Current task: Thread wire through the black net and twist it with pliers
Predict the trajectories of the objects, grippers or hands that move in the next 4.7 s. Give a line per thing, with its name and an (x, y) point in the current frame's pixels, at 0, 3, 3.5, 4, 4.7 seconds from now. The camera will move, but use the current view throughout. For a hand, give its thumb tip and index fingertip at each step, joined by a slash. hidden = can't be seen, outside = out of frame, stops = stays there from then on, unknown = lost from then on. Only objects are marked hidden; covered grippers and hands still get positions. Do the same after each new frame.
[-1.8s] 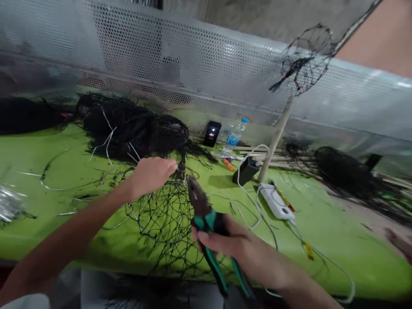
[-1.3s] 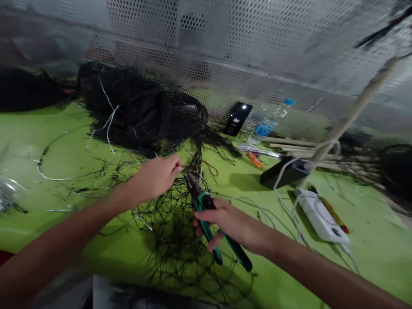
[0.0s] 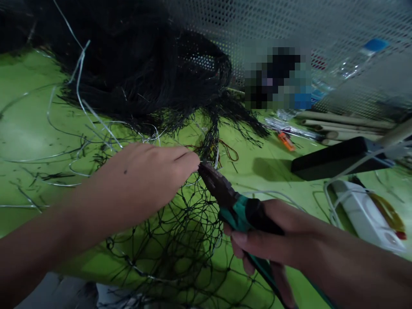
green-handled pliers: (239, 212) (234, 234) (241, 238) (239, 241) (250, 256)
black net threaded with wire: (177, 245) (158, 259) (161, 261) (160, 261) (162, 270)
left hand: (171, 170)/(181, 175) (163, 176)/(181, 190) (183, 177)/(188, 183) (181, 178)/(186, 187) (196, 187)/(188, 196)
right hand: (231, 230)/(245, 252) (225, 256)/(229, 273) (240, 259)/(236, 273) (236, 263)/(240, 283) (262, 300)/(252, 308)

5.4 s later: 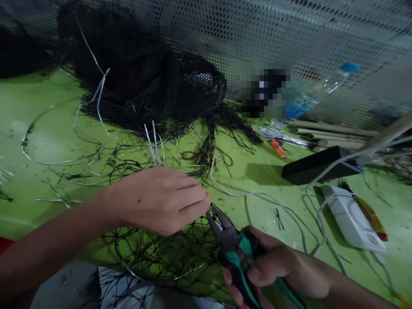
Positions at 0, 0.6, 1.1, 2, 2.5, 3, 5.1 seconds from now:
green-handled pliers: (237, 249) (234, 250) (230, 250) (227, 248) (225, 249) (238, 258) hidden
black net threaded with wire: (164, 256) (173, 257) (174, 259) (171, 241) (173, 242) (174, 247) (153, 252)
left hand: (200, 202)/(196, 203) (205, 207)/(205, 204) (206, 213)/(206, 205) (202, 188)/(192, 193) (202, 189)/(193, 191) (198, 192)/(196, 193) (189, 201)/(187, 208)
right hand: (256, 283)/(232, 283) (264, 280)/(233, 290) (259, 278)/(232, 293) (256, 284)/(205, 273) (246, 283)/(211, 276) (262, 295)/(219, 303) unknown

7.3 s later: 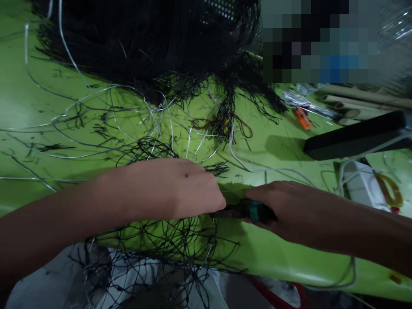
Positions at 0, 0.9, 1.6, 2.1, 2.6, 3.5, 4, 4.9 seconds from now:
green-handled pliers: (250, 210) (273, 122) hidden hidden hidden hidden hidden hidden
black net threaded with wire: (158, 249) (165, 293) hidden hidden hidden hidden hidden hidden
left hand: (200, 196)/(204, 208) (238, 256)/(201, 227) unknown
right hand: (256, 213)/(252, 214) (273, 138)/(279, 138) unknown

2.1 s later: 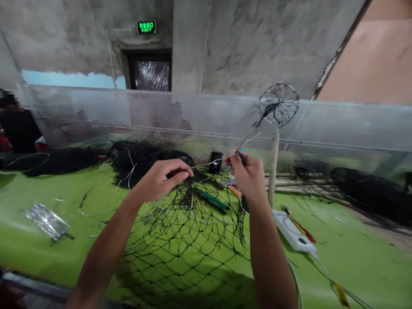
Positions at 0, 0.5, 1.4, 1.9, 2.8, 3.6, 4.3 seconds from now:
black net threaded with wire: (183, 245) (176, 239) (175, 227) (189, 224) (178, 222) (176, 225) (175, 225)
left hand: (188, 172)/(191, 173) (185, 156)/(186, 166) (176, 166)/(185, 166) (176, 183)/(183, 174) (175, 179)/(187, 173) (179, 184)/(179, 183) (179, 181)/(184, 179)

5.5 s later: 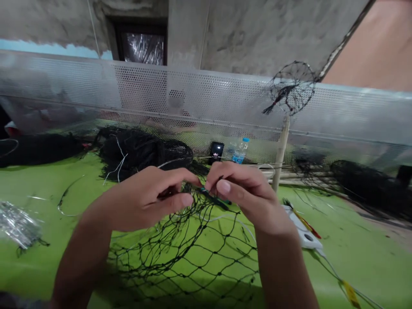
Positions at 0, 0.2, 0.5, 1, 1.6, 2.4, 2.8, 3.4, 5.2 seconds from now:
black net threaded with wire: (187, 249) (187, 244) (180, 237) (177, 235) (183, 236) (175, 237) (175, 237) (175, 238) (153, 231)
left hand: (192, 197)/(199, 193) (194, 175)/(191, 184) (180, 161)/(190, 156) (186, 164)/(195, 156) (190, 166)/(192, 166) (187, 162)/(188, 168) (183, 169)/(184, 171) (176, 173)/(171, 179) (146, 142)/(140, 143)
right hand: (214, 181)/(207, 191) (226, 177)/(214, 185) (212, 164)/(207, 174) (209, 165)/(205, 175) (201, 171)/(201, 180) (196, 163)/(187, 157) (197, 164)/(201, 156) (197, 163)/(199, 162) (213, 187)/(208, 183)

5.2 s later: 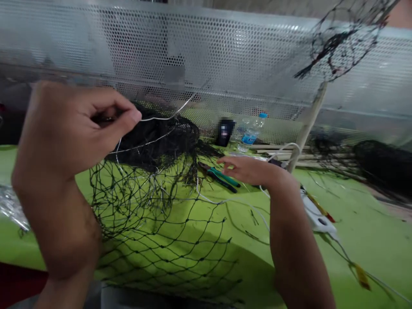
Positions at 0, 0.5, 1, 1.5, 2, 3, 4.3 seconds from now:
green-handled pliers: (220, 177) (220, 177) (220, 177) (220, 177) (220, 177) (224, 166) (214, 172)
black net threaded with wire: (158, 227) (157, 230) (163, 244) (164, 238) (166, 238) stops
left hand: (141, 112)/(134, 115) (169, 134)/(164, 137) (186, 184)/(181, 188) (196, 189)/(205, 177) (182, 177)/(187, 168) (177, 170)/(185, 166) (203, 157)/(200, 166)
right hand: (224, 170)/(218, 165) (227, 176)/(230, 170) (228, 169)/(231, 164) (202, 185)/(201, 189) (213, 182)/(210, 185) (219, 175)/(222, 173) (211, 179)/(215, 155)

